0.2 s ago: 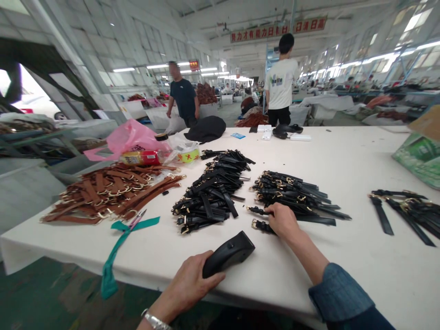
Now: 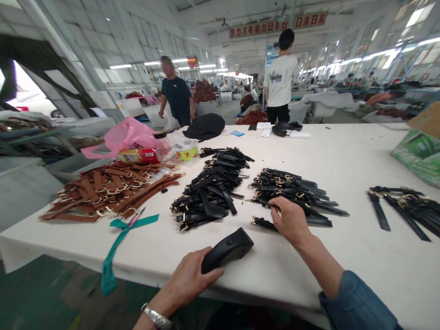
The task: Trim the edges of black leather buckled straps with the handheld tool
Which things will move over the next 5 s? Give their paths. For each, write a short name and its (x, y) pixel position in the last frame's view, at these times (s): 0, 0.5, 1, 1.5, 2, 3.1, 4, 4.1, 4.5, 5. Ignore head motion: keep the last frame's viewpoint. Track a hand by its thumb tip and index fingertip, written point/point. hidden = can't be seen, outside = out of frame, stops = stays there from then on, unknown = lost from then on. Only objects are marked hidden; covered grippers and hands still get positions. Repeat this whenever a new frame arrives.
black handheld electric trimmer: (228, 250) (228, 252) (236, 282) (261, 288) (260, 284) (263, 275) (268, 271) (265, 272) (274, 268) (267, 267)
black leather strap with gold buckle: (283, 212) (292, 274) (311, 280) (316, 283) (315, 280) (319, 280) stops
left hand: (221, 270)/(218, 262) (225, 269)/(219, 260) (228, 308)/(219, 276) (250, 314)/(246, 280) (251, 307)/(246, 282) (254, 291)/(247, 281) (259, 287)/(252, 277) (257, 287)/(250, 278) (265, 282)/(256, 274) (260, 283)/(252, 274)
right hand: (277, 213)/(268, 207) (285, 282)/(283, 269) (299, 286)/(288, 275) (304, 289)/(292, 278) (304, 288)/(302, 287) (296, 276)/(289, 273) (304, 282)/(293, 272) (305, 286)/(294, 273) (304, 287)/(297, 275) (301, 286)/(295, 274)

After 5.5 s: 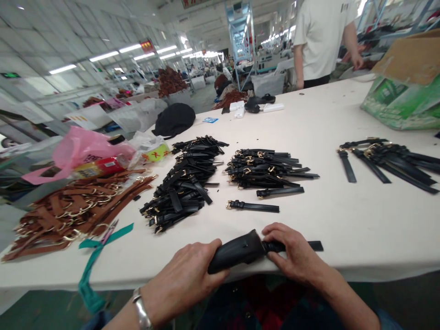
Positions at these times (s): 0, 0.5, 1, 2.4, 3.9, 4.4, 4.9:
black handheld electric trimmer: (236, 252) (234, 254) (238, 252) (239, 255) (256, 245) (256, 245) (232, 245)
left hand: (227, 270)/(223, 260) (223, 272)/(218, 264) (226, 270)/(223, 259) (228, 273)/(224, 259) (246, 263)/(240, 254) (245, 263)/(238, 255) (225, 262)/(217, 255)
right hand: (273, 255)/(266, 246) (270, 253)/(261, 245) (268, 253)/(262, 246) (283, 256)/(277, 251) (288, 257)/(279, 243) (287, 257)/(280, 246) (288, 258)/(281, 248)

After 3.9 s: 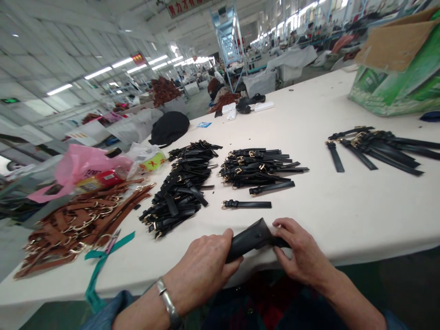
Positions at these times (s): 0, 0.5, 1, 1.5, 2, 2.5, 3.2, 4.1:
black handheld electric trimmer: (246, 241) (246, 240) (225, 243) (228, 235) (216, 249) (234, 263) (227, 267) (236, 253)
black leather strap with gold buckle: (284, 242) (284, 242) (280, 244) (276, 244) (273, 241) (278, 238) stops
left hand: (237, 258)/(231, 251) (236, 258)/(230, 251) (217, 259)/(211, 254) (222, 249)/(217, 247) (209, 269)/(206, 260) (222, 289)/(221, 268) (215, 287)/(212, 263) (229, 273)/(224, 263)
right hand: (280, 249)/(270, 237) (278, 250)/(271, 240) (279, 250)/(271, 241) (276, 247)/(271, 244) (273, 243)/(268, 247) (276, 246)/(273, 248) (275, 245)/(266, 240) (277, 248)/(267, 243)

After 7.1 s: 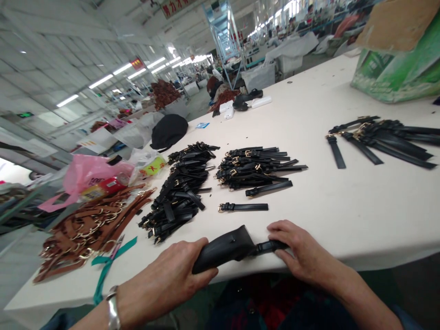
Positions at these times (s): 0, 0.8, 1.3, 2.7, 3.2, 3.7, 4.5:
black handheld electric trimmer: (223, 250) (219, 264) (221, 262) hidden hidden hidden (216, 261)
black leather strap with gold buckle: (277, 246) (275, 246) (277, 247) (296, 213) hidden hidden hidden
black leather strap with gold buckle: (243, 207) (243, 207) (243, 207) (243, 207) (244, 207) (261, 227) (277, 244)
left hand: (216, 267)/(209, 262) (210, 283)/(207, 273) (211, 282)/(210, 275) unknown
right hand: (281, 252)/(267, 242) (281, 251)/(269, 242) (271, 252)/(264, 247) (284, 214)/(288, 209) (254, 203)/(249, 195) (247, 235)/(241, 232) (262, 251)/(251, 246)

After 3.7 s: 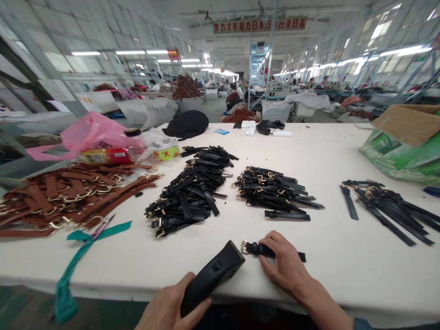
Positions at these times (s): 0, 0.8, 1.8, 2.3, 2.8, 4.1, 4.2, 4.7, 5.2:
black handheld electric trimmer: hidden (234, 275) (243, 276) (236, 275) (243, 273) (245, 263) (243, 261) (242, 264) (228, 263)
black leather strap with gold buckle: (273, 252) (288, 275) hidden hidden (281, 270) (290, 273) (289, 272) (289, 271) (283, 270)
right hand: (264, 256)/(258, 250) (280, 278)/(270, 268) unknown

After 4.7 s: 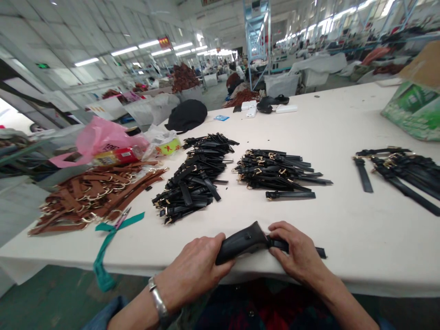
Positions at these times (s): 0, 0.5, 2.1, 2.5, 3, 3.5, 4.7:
black handheld electric trimmer: (240, 244) (227, 243) (227, 240) (223, 237) (210, 235) (209, 233) (239, 242)
black leather strap with gold buckle: (292, 247) (287, 247) (281, 252) (283, 225) (273, 216) (273, 229) (283, 228)
left hand: (231, 258)/(226, 253) (221, 261)/(215, 253) (222, 249)/(219, 255) (217, 251)/(212, 243) (205, 248)/(199, 245) (202, 247)/(196, 245) (222, 269)/(226, 250)
right hand: (276, 249)/(270, 241) (270, 249)/(263, 240) (272, 256)/(265, 243) (270, 229)/(262, 225) (263, 222)/(257, 218) (262, 233)/(256, 230) (270, 232)/(265, 230)

